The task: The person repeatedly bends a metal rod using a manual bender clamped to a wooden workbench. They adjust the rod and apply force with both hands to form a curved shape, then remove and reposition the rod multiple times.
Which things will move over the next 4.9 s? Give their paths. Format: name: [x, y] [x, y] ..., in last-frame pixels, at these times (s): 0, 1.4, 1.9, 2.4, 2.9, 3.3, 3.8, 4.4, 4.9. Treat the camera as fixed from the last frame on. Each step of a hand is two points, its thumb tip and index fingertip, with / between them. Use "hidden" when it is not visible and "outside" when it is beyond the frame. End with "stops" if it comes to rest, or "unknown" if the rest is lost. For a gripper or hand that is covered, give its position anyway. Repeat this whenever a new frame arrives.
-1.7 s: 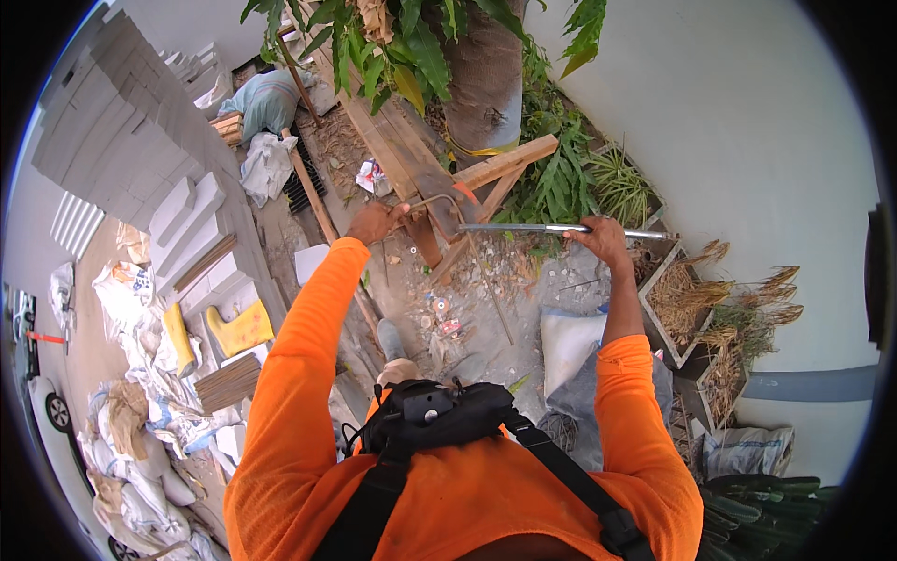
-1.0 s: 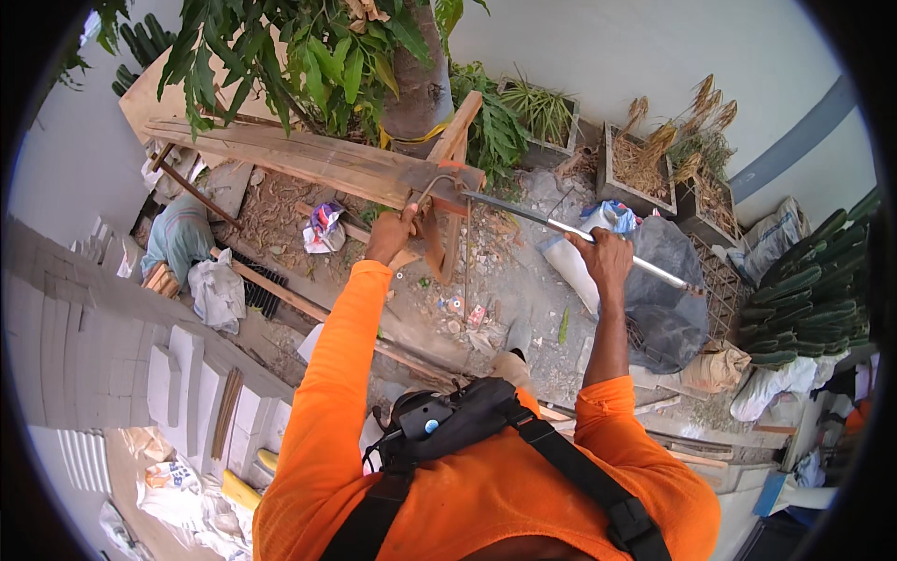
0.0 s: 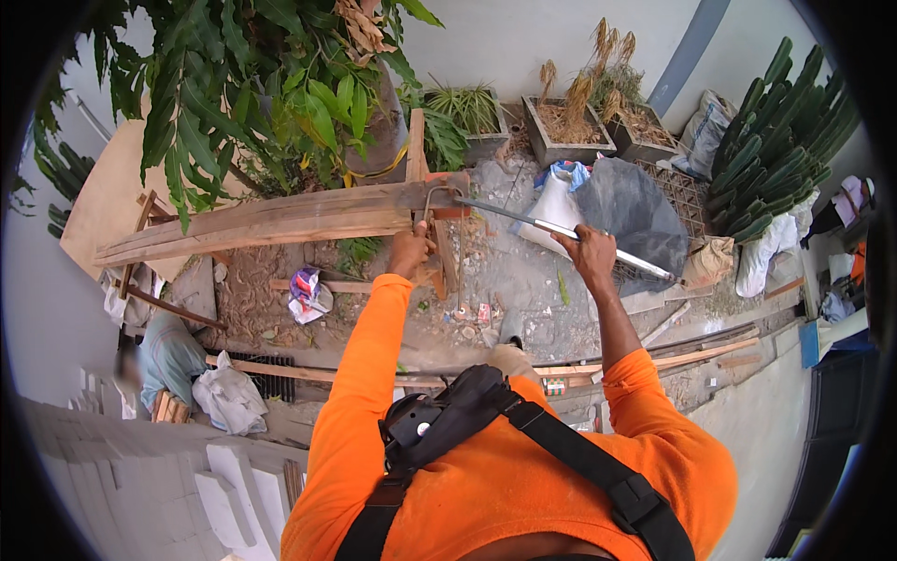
long steel rebar bending lever: [563, 233] [480, 105] [461, 96] [458, 106] [516, 166] [554, 246] [552, 250] [499, 238] [499, 238]
thin bent rusty metal rod: [455, 192] [446, 170] [429, 123] [426, 127] [458, 178] [467, 188] [459, 193] stops
left hand: [424, 220]/[431, 247] [427, 163]/[426, 164] [422, 117]/[439, 143] [415, 117]/[433, 142] [450, 204]/[456, 202] [462, 232]/[460, 223] [439, 241]/[439, 226] [433, 235]/[431, 229] [433, 235]/[431, 229]
right hand: [554, 237]/[579, 242] [463, 135]/[471, 139] [455, 118]/[461, 118] [456, 129]/[460, 126] [513, 200]/[502, 167] [538, 259]/[541, 232] [533, 255]/[530, 254] [477, 243]/[478, 249] [477, 243]/[477, 247]

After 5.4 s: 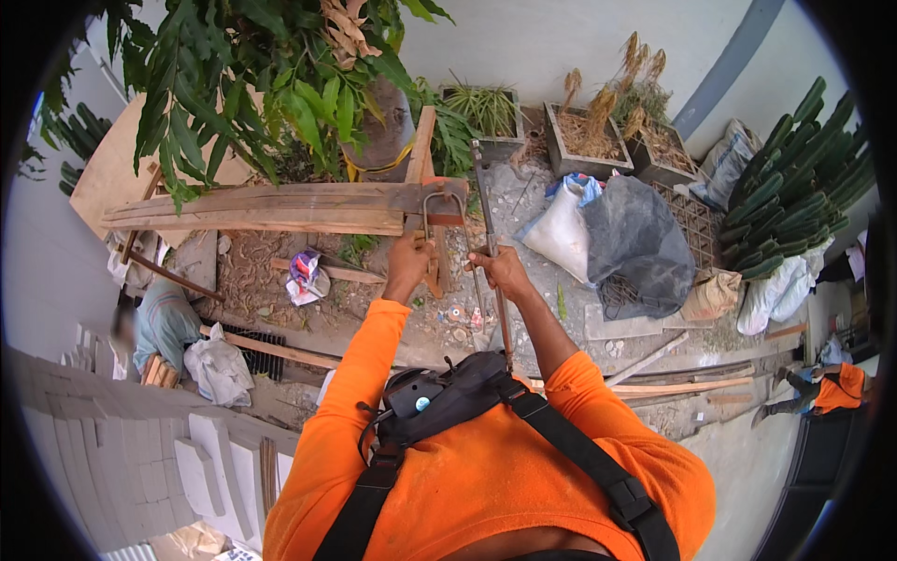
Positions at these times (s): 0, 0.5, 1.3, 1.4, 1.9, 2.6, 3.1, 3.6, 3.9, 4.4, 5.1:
long steel rebar bending lever: [493, 250] [500, 242] [460, 206] [463, 216] [474, 193] [477, 191] [475, 192] [499, 176] [487, 165] [509, 163] [499, 142]
thin bent rusty metal rod: [458, 201] [455, 194] [407, 191] [409, 189] [408, 191] [408, 195] [403, 192] [424, 193] [416, 188] [415, 200] [414, 196]
left hand: [430, 243]/[427, 236] [434, 246]/[429, 235] [417, 231]/[410, 229] [416, 230]/[409, 226] [415, 237]/[412, 230] [421, 239]/[410, 229] [408, 227]/[390, 217] [431, 201]/[414, 189] [424, 198]/[407, 188] [416, 209]/[401, 196] [417, 209]/[405, 190]
right hand: [470, 256]/[471, 258] [478, 246]/[478, 248] [465, 224]/[467, 215] [469, 232]/[468, 226] [474, 221]/[470, 219] [475, 210]/[472, 208] [477, 211]/[474, 210] [488, 192]/[492, 195] [481, 181]/[485, 182] [521, 163]/[526, 169] [506, 141]/[499, 137]

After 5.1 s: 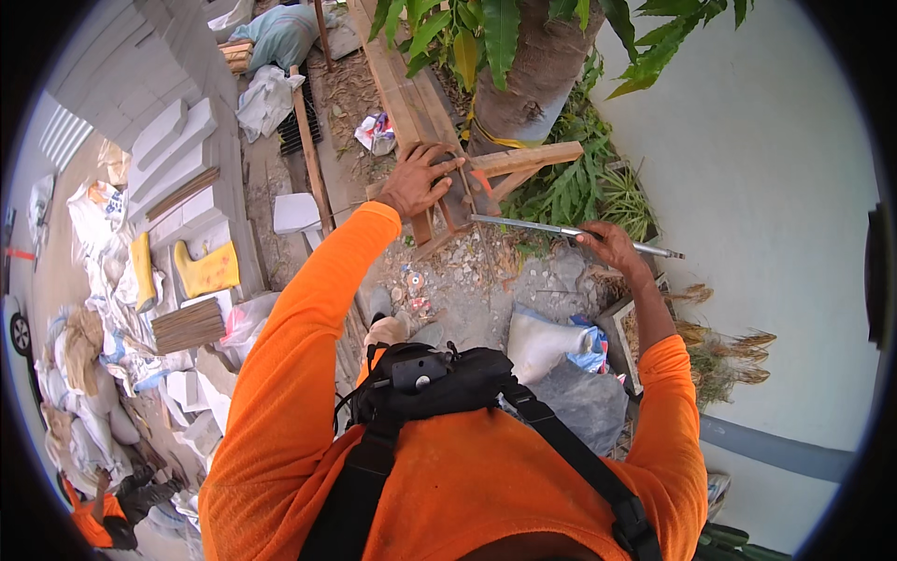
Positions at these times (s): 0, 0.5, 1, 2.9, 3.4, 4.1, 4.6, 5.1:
long steel rebar bending lever: [575, 233] [573, 230] [574, 242] [554, 273] [513, 338] [459, 361] [429, 367] [445, 372]
thin bent rusty metal rod: [461, 171] [462, 172] [465, 174] [459, 180] [474, 185] [484, 198] [481, 194] [496, 191]
left hand: [449, 180]/[463, 159] [447, 180]/[462, 159] [449, 179]/[465, 159] [441, 179]/[461, 161] [457, 179]/[473, 160] [462, 195]/[480, 171] [461, 177]/[478, 156] [457, 188]/[476, 161]
right hand: [578, 240]/[583, 231] [577, 236]/[581, 229] [576, 247]/[584, 241] [565, 281]/[581, 292] [511, 339]/[520, 371] [451, 358]/[455, 383] [430, 336]/[435, 355] [439, 341]/[447, 367]

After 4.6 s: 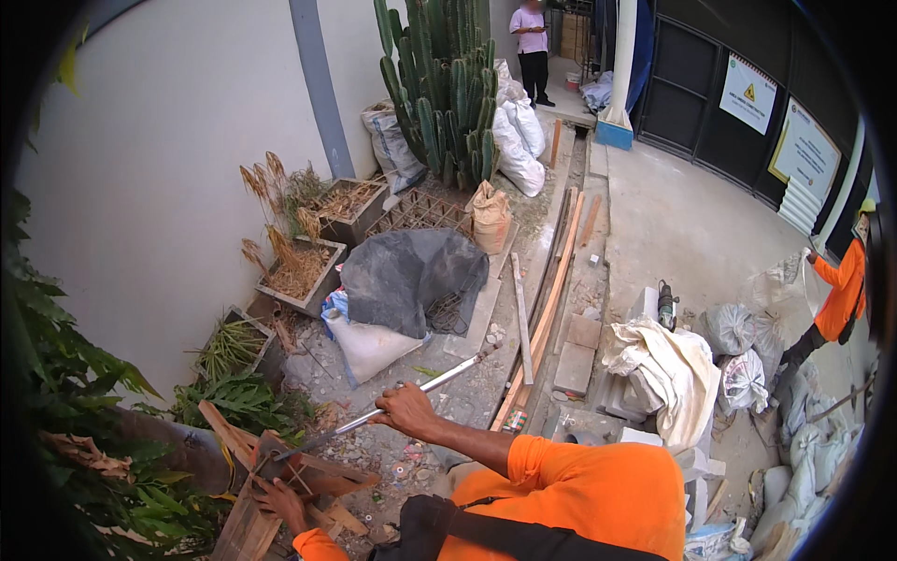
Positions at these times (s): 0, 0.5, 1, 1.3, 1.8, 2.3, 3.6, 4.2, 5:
long steel rebar bending lever: [392, 407] [384, 394] [304, 470] [294, 456] [225, 394] [311, 419] [357, 387] [366, 396] [358, 384]
thin bent rusty metal rod: [272, 460] [262, 450] [268, 458] [262, 477] [255, 479] [257, 451] [268, 463] stops
left hand: [271, 480]/[251, 477] [280, 478]/[255, 476] [275, 503]/[267, 499] [275, 500]/[268, 496] [257, 476]/[249, 479] [296, 480]/[304, 468] [298, 496]/[312, 485] stops
right hand: [370, 423]/[383, 410] [366, 414]/[383, 396] [321, 464]/[310, 459] [311, 464]/[305, 453] [237, 420]/[251, 418] [312, 439]/[327, 442] [365, 391]/[374, 373] [370, 405]/[382, 385] [362, 391]/[375, 368]

